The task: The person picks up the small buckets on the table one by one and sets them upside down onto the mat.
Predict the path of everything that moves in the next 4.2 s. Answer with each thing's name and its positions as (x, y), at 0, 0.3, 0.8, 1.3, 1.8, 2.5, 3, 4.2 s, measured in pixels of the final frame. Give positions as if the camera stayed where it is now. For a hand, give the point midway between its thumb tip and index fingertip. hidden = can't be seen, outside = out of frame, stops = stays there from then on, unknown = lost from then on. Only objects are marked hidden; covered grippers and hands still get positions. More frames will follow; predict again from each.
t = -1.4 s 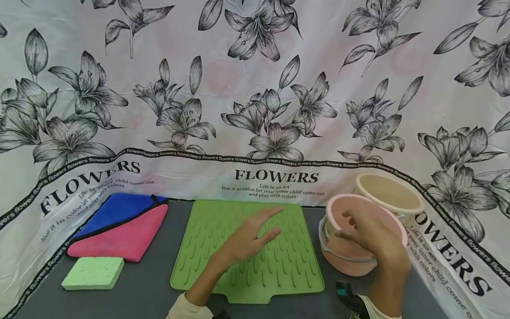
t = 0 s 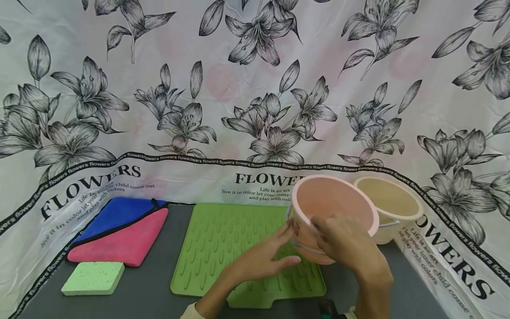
small pink bucket: (331, 219) (320, 216) (297, 212) (281, 225) (251, 234) (240, 248) (237, 254) (235, 259)
left hand: (302, 237) (290, 224) (274, 215) (253, 209) (223, 193) (213, 201) (218, 194) (194, 225)
right hand: (322, 234) (308, 232) (272, 225) (253, 234) (302, 202) (293, 211) (297, 226) (291, 235)

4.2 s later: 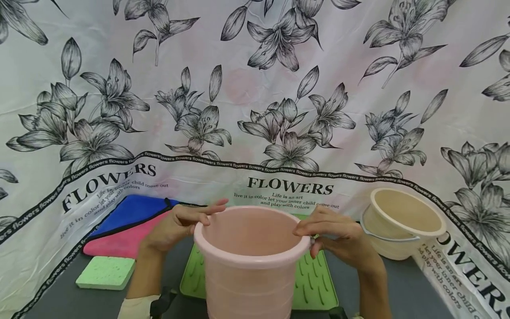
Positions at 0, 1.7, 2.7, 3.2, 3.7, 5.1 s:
small pink bucket: (251, 263) (240, 189) (238, 187) (235, 199) (234, 204) (231, 221)
right hand: (308, 243) (300, 200) (281, 203) (277, 208) (274, 212) (264, 231)

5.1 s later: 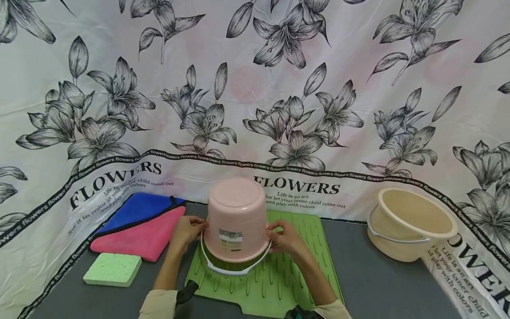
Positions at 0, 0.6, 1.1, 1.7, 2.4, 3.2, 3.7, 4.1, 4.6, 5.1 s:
left hand: (212, 223) (209, 226) (209, 227) (211, 192) (232, 199) stops
right hand: (269, 231) (264, 233) (253, 216) (255, 219) (263, 217) (349, 191) (398, 195) (422, 203) (424, 221) (418, 231)

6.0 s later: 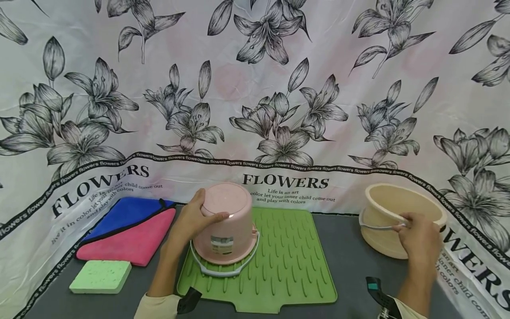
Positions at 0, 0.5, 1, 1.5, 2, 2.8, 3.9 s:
small cream bucket: (400, 221) (385, 210) (354, 195) (338, 194) (311, 197) (311, 220) (318, 241)
left hand: (219, 198) (219, 199) (221, 198) (244, 193) (300, 225) (292, 233) (267, 206)
right hand: (399, 219) (392, 209) (362, 196) (343, 198) (307, 214) (298, 231) (351, 199)

